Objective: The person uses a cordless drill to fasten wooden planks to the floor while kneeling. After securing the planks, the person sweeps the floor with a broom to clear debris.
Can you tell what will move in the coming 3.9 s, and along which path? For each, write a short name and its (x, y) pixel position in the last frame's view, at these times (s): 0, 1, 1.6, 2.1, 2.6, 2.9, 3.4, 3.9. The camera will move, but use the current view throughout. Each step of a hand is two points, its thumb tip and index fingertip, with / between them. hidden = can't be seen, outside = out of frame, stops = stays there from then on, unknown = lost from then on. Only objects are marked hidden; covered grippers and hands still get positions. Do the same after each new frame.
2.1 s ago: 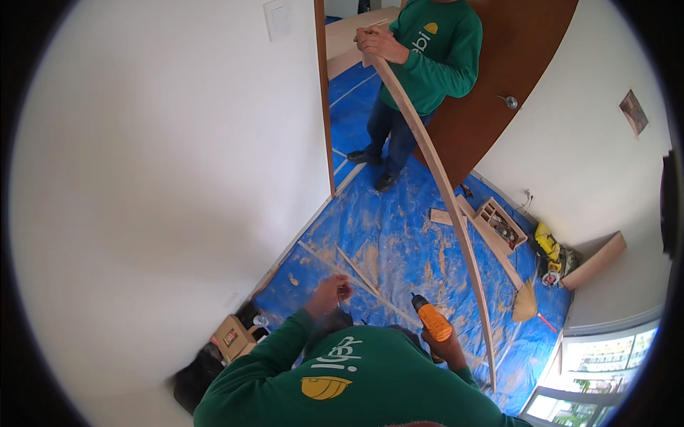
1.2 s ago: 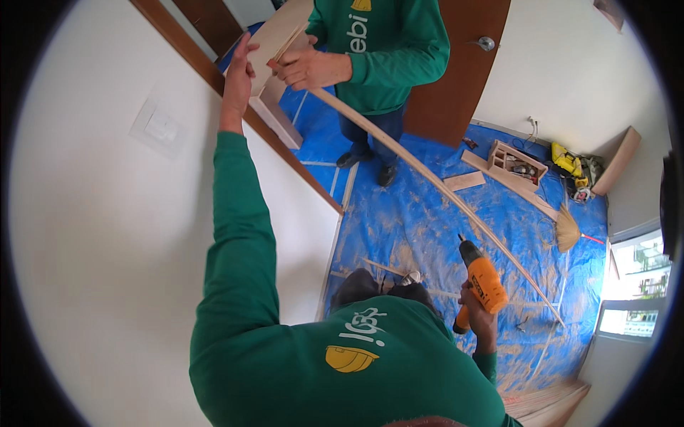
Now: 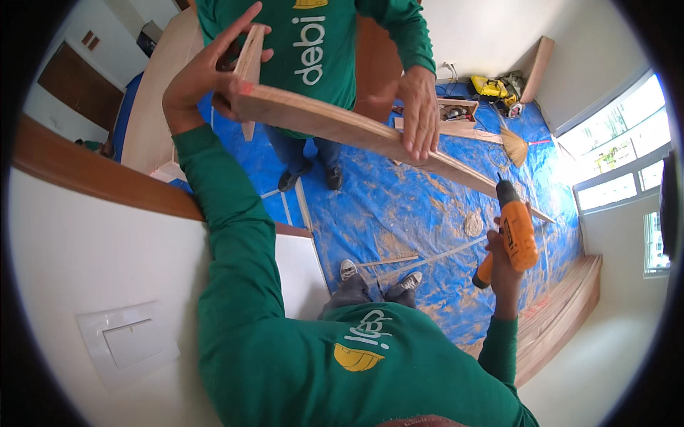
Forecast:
orange cordless drill: (516, 232) (495, 202) (487, 191) (535, 210) (526, 224) (506, 238) (425, 241) (410, 232)
long wooden plank with short end piece: (385, 139) (441, 183) (435, 180) (454, 192) (465, 250) (465, 244) (448, 233) (444, 229)
left hand: (228, 96)/(255, 7) (294, 151)/(291, 61) (293, 149)/(297, 66) (398, 192)/(380, 125) (432, 243)/(424, 235) (412, 236)/(408, 238) (395, 224)/(390, 228) (395, 218)/(392, 218)
right hand: (491, 236)/(524, 206) (484, 212)/(514, 189) (478, 200)/(497, 179) (523, 216)/(536, 198) (520, 233)/(521, 223) (495, 242)/(498, 234) (420, 245)/(423, 235) (409, 239)/(408, 231)

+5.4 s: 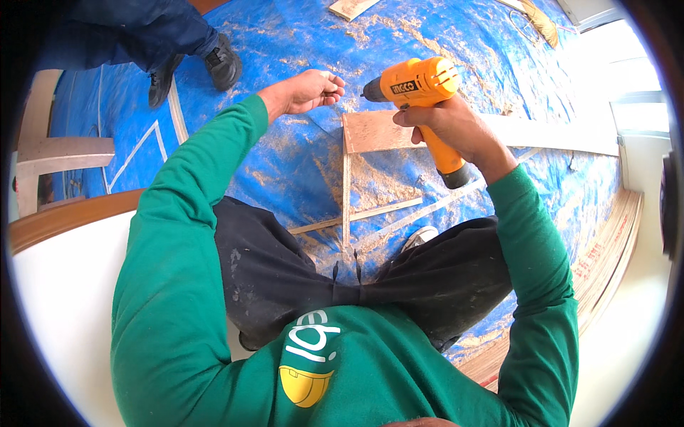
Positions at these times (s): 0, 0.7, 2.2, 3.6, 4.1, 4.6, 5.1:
orange cordless drill: (419, 85) (428, 62) (446, 53) (399, 92) (396, 95) (390, 93) (386, 94)
long wooden plank with short end piece: (497, 131) (497, 131) (497, 131) (497, 131) (421, 133) (413, 133) (409, 134)
small dark screw: hidden (350, 54) (376, 40) (357, 118) hidden hidden hidden
left hand: (341, 85)/(344, 86) (336, 43)/(344, 42) (363, 36)/(371, 34) (359, 120)/(363, 114) (359, 116)/(360, 112) (356, 116)/(358, 109) (357, 110)/(358, 107)
right hand: (401, 120)/(403, 107) (404, 95)/(399, 80) (425, 75)/(424, 68) (396, 121)/(398, 117) (391, 124)/(394, 120) (386, 126)/(390, 121) (386, 127)/(388, 123)

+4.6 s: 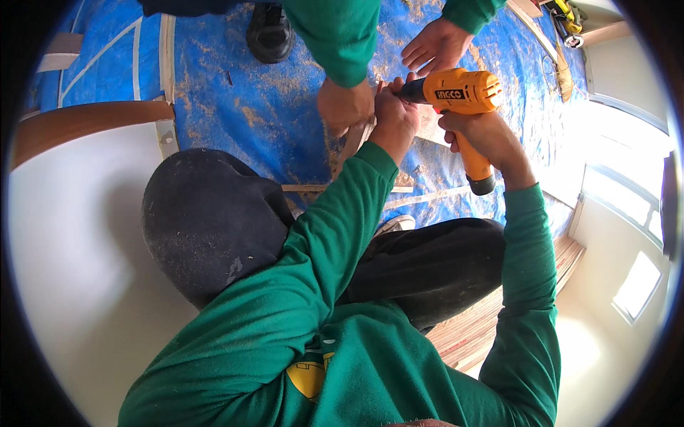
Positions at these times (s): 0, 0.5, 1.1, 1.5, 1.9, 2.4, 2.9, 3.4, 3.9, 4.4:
orange cordless drill: (458, 92) (455, 91) (449, 93) (534, 144) (536, 174) (537, 188) (521, 165) (519, 163) (518, 163) (520, 157)
long wooden plank with short end piece: (432, 126) (430, 126) (467, 134) (467, 134) (467, 134) (451, 128) (439, 124) (437, 124) (443, 125) (446, 125)
left hand: (382, 85)/(389, 80) (386, 80)/(388, 77) (376, 78)/(392, 75) (330, 226)/(304, 222) (326, 89)/(321, 94) (363, 80)/(365, 83) (368, 84)/(371, 85) (370, 92)/(375, 95) (342, 103)/(347, 101) (356, 104)/(374, 111)
right hand: (444, 122)/(442, 115) (443, 122)/(439, 116) (439, 123)/(437, 115) (510, 150)/(506, 140) (514, 186)/(515, 172) (510, 203)/(517, 185) (497, 185)/(496, 170) (493, 182)/(492, 167) (493, 179)/(494, 165) (496, 176)/(497, 160)

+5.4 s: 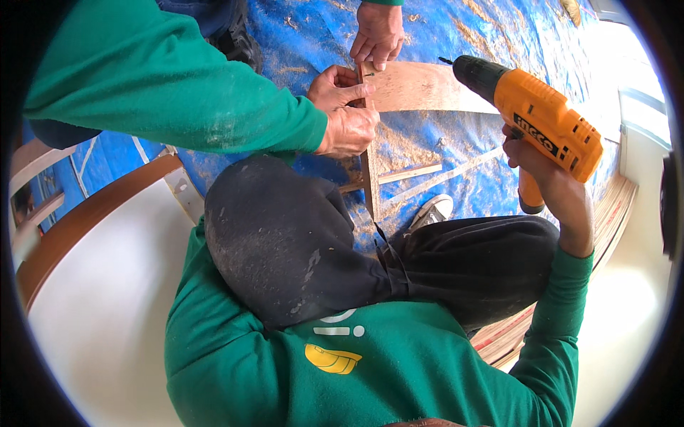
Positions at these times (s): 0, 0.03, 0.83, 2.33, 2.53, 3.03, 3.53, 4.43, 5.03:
orange cordless drill: (540, 120) (538, 118) (533, 111) (476, 89) (473, 88) (455, 68) (448, 62) (444, 65) (445, 86)
long wooden plank with short end piece: (454, 90) (454, 90) (447, 85) (436, 92) (432, 93) (431, 93) (436, 94) (434, 97) (495, 84)
small dark screw: (369, 75) (369, 75) (369, 75) (369, 75) (369, 75) (369, 75) (369, 70) (355, 69) (360, 65)
left hand: (371, 86)/(358, 80) (371, 86)/(358, 80) (360, 80)/(360, 77) (381, 108)/(364, 86) (384, 110)/(366, 86) (378, 95)/(366, 78) (380, 98)/(373, 70) (380, 104)/(373, 67) (382, 108)/(383, 72)
right hand: (515, 149)/(512, 127) (513, 149)/(511, 126) (508, 143)/(506, 120) (458, 126)/(457, 109) (456, 124)/(454, 109) (442, 106)/(438, 93) (438, 99)/(439, 91) (439, 101)/(437, 85) (440, 121)/(434, 90)

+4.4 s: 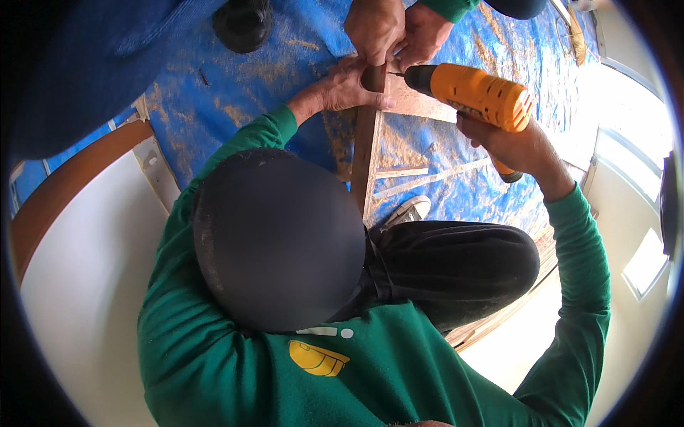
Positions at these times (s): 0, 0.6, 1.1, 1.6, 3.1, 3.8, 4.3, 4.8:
orange cordless drill: (477, 94) (469, 112) (460, 107) (447, 98) (482, 259) (478, 250) (417, 289) (470, 378)
long wooden plank with short end piece: (438, 108) (498, 111) (507, 115) (525, 120) (485, 119) stops
left hand: (391, 106)/(388, 65) (390, 109)/(395, 71) (392, 114)/(401, 81) (390, 109)/(396, 66) (293, 166)/(294, 158) (156, 189)/(158, 175) (316, 275)/(290, 239) (487, 359)/(468, 326)
right hand: (464, 127)/(461, 108) (457, 144)/(457, 112) (456, 137)/(453, 109) (449, 136)/(448, 103) (500, 246)/(507, 235) (493, 244)/(494, 227) (426, 292)/(424, 283) (455, 390)/(466, 368)

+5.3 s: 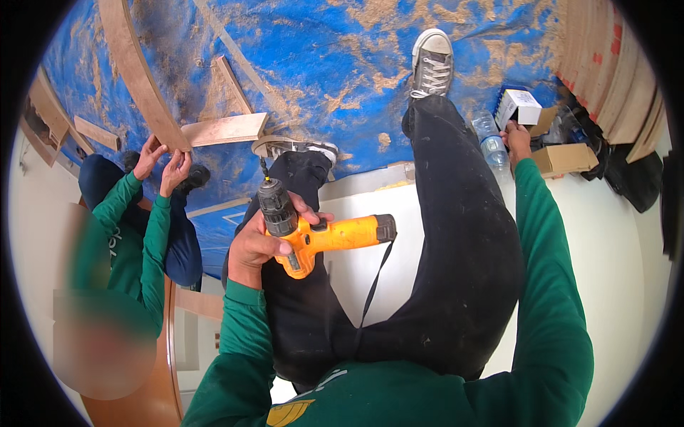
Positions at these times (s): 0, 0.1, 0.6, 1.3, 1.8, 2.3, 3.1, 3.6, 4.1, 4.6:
orange cordless drill: (305, 237) (312, 237) (321, 237) (321, 257) (288, 305) (244, 304) (200, 280) (186, 330) (179, 292) (143, 190)
small dark screw: hidden hidden hidden hidden hidden (208, 277) (213, 208) (197, 243) hidden hidden
left hand: (285, 254)/(302, 205) (289, 255)/(307, 205) (311, 254)/(327, 199) (315, 265)/(343, 210) (246, 331)/(267, 237) (202, 292)/(212, 250) (209, 213)/(207, 204) (200, 243)/(195, 240) (189, 220)/(185, 216) (173, 143)/(170, 142)
right hand: (508, 122)/(506, 122) (508, 118)/(505, 121) (512, 113)/(511, 115) (532, 134)/(536, 138) (299, 259)/(328, 256) (276, 335)/(225, 278) (228, 293)/(226, 279) (213, 333)/(210, 324) (197, 300)/(186, 285) (165, 197)/(159, 184)

